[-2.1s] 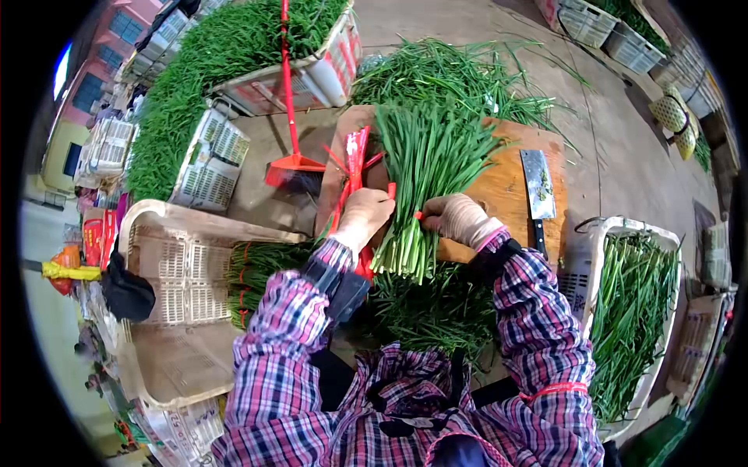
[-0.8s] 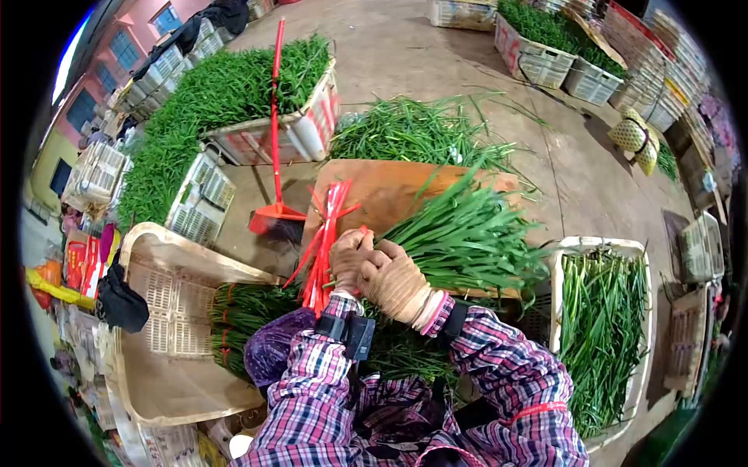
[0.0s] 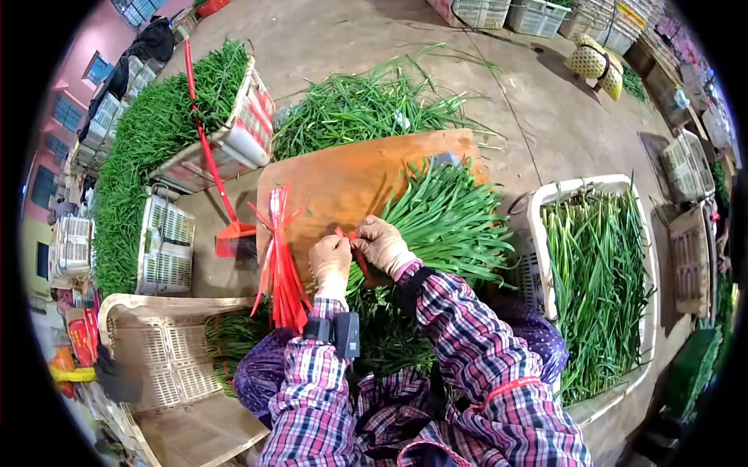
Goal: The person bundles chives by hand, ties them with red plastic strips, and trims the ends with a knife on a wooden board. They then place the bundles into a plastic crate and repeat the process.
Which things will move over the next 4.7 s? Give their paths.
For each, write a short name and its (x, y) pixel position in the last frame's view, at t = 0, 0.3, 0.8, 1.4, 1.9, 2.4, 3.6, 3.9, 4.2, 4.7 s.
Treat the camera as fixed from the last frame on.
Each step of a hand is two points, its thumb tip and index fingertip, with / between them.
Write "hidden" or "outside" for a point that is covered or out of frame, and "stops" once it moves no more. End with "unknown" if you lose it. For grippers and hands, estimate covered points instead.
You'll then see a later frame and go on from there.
bunch of green chives: (432, 228) (431, 224) (418, 230) (419, 225) (430, 215) (436, 210) (421, 236) (420, 234) (426, 230) (395, 258)
red plastic strip: (353, 243) (355, 247) (357, 249) (361, 260) (373, 267) hidden (353, 279) (362, 271) (360, 269) (355, 271)
left hand: (347, 237)/(345, 241) (343, 240)/(342, 240) (345, 242)/(343, 244) (349, 255)/(348, 250) (357, 252)/(355, 252) (378, 277)/(375, 274) (355, 260)/(351, 263) (356, 258)/(354, 263) (351, 259)/(349, 255) (370, 311)/(376, 296)
right hand: (352, 241)/(356, 239) (353, 242)/(356, 240) (355, 244)/(357, 239) (355, 244)/(355, 236) (355, 244)/(359, 235) (355, 258)/(355, 252) (344, 291)/(362, 279) (365, 272)/(374, 272) (368, 257)/(372, 253) (353, 227)/(351, 222)

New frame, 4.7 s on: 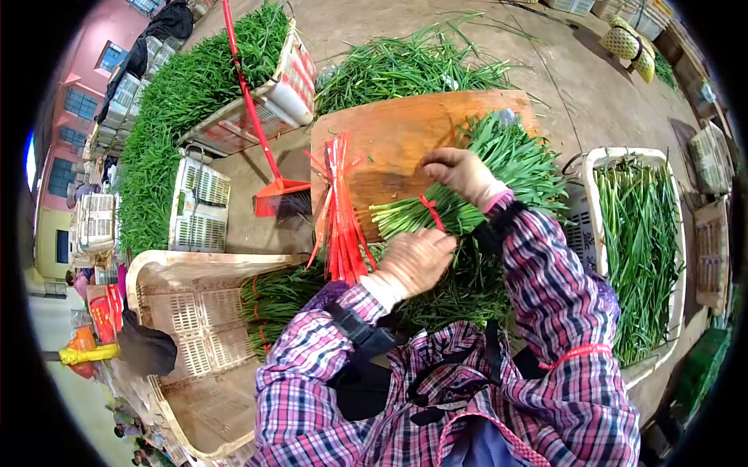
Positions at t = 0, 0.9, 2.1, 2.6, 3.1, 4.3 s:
bunch of green chives: (473, 198) (495, 183) (469, 192) (469, 191) (466, 194) (477, 191)
left hand: (446, 253)/(452, 238) (417, 200)/(411, 201) (431, 231)/(419, 190) (448, 198)/(441, 187) (444, 192)/(442, 186) (440, 193)/(441, 190)
right hand: (429, 168)/(425, 164) (440, 200)/(442, 199) (502, 153)/(498, 151) (500, 141)/(499, 139) (497, 174)/(497, 174) (475, 183)/(476, 182)

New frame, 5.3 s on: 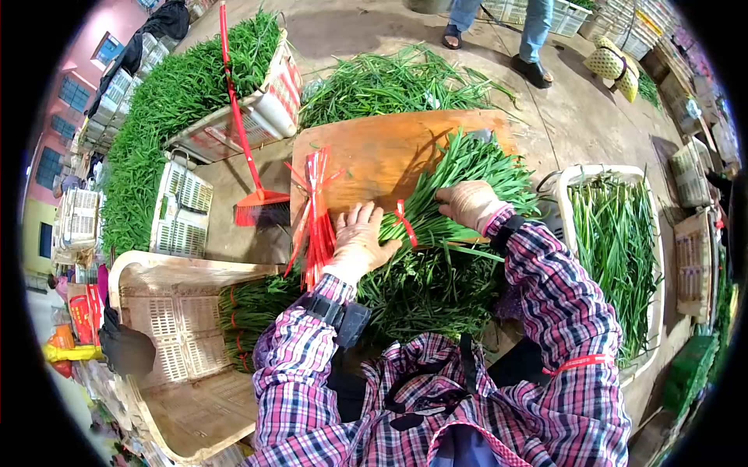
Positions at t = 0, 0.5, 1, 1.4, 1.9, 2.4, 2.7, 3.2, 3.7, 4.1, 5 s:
bunch of green chives: (442, 204) (436, 220) (451, 200) (449, 224) (440, 92) (400, 115) (354, 110) (378, 201) (376, 187) (371, 185) (361, 199)
red plastic strip: (404, 222) (404, 222) (405, 227) (416, 270) (426, 195) (417, 182) (414, 177) (404, 208) hidden hidden hidden
cleaver with black handle: (480, 137) (480, 137) (480, 137) (480, 137) (480, 137) (480, 137) (480, 137) (493, 161) (489, 166) (489, 160) (451, 215)
left hand: (395, 241)/(375, 205) (408, 241)/(388, 202) (405, 197)/(397, 192) (426, 247)/(412, 246) (422, 177)/(399, 134) (394, 185)/(395, 176) (405, 171)/(401, 160) (394, 240)/(387, 204) (422, 219)/(436, 164) (428, 213)/(428, 175) (420, 211)/(421, 184)
right hand: (444, 207)/(445, 198) (427, 204)/(421, 189) (434, 253)/(430, 252) (437, 256)/(438, 255) (446, 164)/(470, 97) (419, 179)/(424, 140) (410, 154)/(415, 120) (493, 187)/(501, 171) (497, 202)/(509, 187) (505, 194)/(508, 179) (460, 261)/(467, 237)

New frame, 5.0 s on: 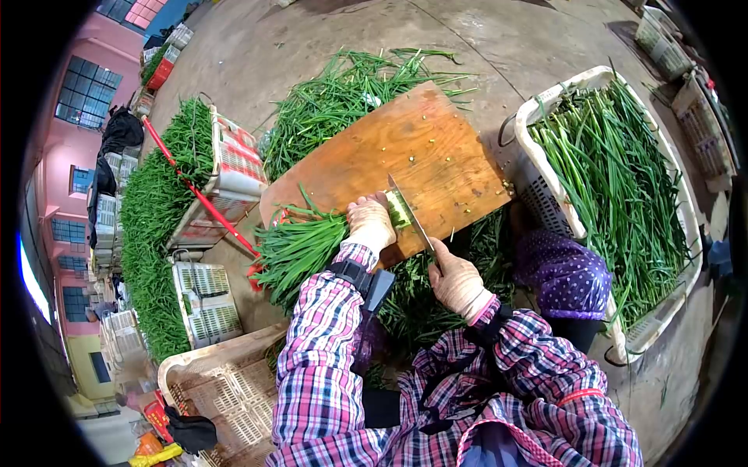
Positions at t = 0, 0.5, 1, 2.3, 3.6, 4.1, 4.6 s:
bunch of green chives: (325, 239) (323, 237) (323, 239) (329, 466) (324, 409) (343, 399) (303, 413)
red plastic strip: hidden hidden hidden outside (295, 418) (311, 410) (279, 420)
cleaver with black handle: (411, 218) (410, 227) (394, 194) (427, 234) (451, 191) stops
left hand: (385, 225)/(376, 198) (385, 225)/(377, 198) (389, 223)/(380, 198) (201, 393)/(200, 337) (303, 411)/(307, 415) (323, 407)/(321, 410) (289, 391)/(273, 388)
right hand: (434, 264)/(433, 236) (430, 268)/(430, 245) (410, 229)/(414, 221) (374, 410)/(359, 348) (307, 292)/(320, 265) (350, 298)/(364, 277) (358, 329)/(356, 326)

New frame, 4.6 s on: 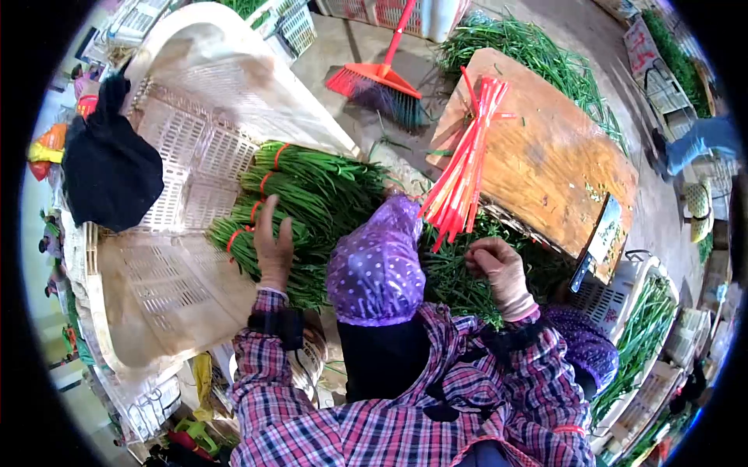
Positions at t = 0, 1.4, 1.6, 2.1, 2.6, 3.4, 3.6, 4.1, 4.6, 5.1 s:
cleaver with black handle: (600, 239) (600, 239) (600, 239) (600, 239) (600, 239) (600, 239) (600, 239) (600, 239) (603, 234) (595, 189)
red plastic strip: hidden (515, 255) (515, 236) (513, 198) (636, 273) (650, 369) (642, 408) (618, 278) (627, 153) (611, 140)
left hand: (286, 216)/(270, 194) (465, 157)/(487, 143) (465, 154)/(488, 143) (466, 151)/(490, 144) (512, 169)/(530, 150) (609, 281)/(600, 261) (592, 320)/(585, 298) (530, 200)/(518, 225) (511, 116)/(521, 134) (495, 117)/(509, 131)
right hand: (478, 247)/(474, 242) (480, 286)/(478, 274) (503, 249)/(500, 246) (497, 242)/(493, 248) (619, 369)/(608, 373) (626, 371)/(623, 358) (613, 362)/(618, 322) (603, 261)/(619, 245) (576, 266)/(599, 254) (583, 205)/(587, 199)

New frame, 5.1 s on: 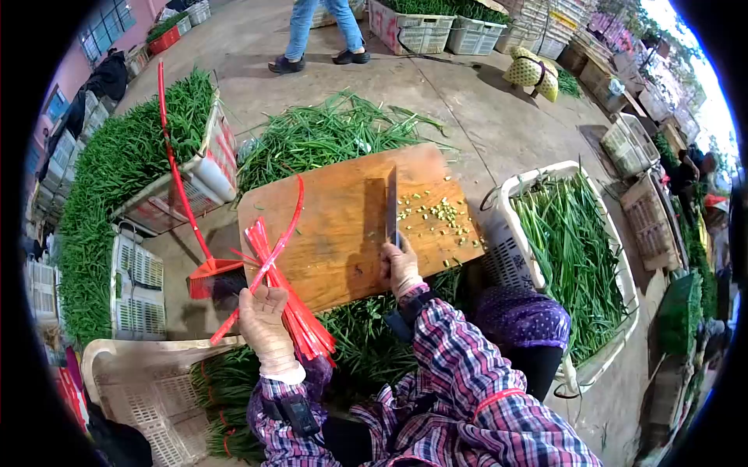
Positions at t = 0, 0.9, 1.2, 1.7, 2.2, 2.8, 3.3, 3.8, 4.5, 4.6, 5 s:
cleaver with black handle: (393, 212) (426, 201) (424, 190) (426, 196) stops
red plastic strip: (272, 259) (318, 267) (337, 252) (359, 271) (333, 268) (341, 236) (445, 226) stops
left hand: (241, 292)/(257, 288) (284, 282)/(302, 288) (302, 271)/(321, 277) (317, 273)/(331, 282) (294, 264)/(285, 277) (292, 247)/(284, 261) (437, 232)/(432, 236) (528, 233)/(518, 232) (527, 231)/(524, 234) (525, 225)/(522, 228) (535, 222)/(522, 222)
right hand: (386, 242)/(390, 230) (439, 238)/(444, 216) (430, 228)/(434, 201) (398, 238)/(390, 229) (403, 231)/(413, 198) (608, 322)/(609, 310) (597, 297)/(606, 281) (547, 256)/(558, 231) (533, 245)/(550, 211) stops

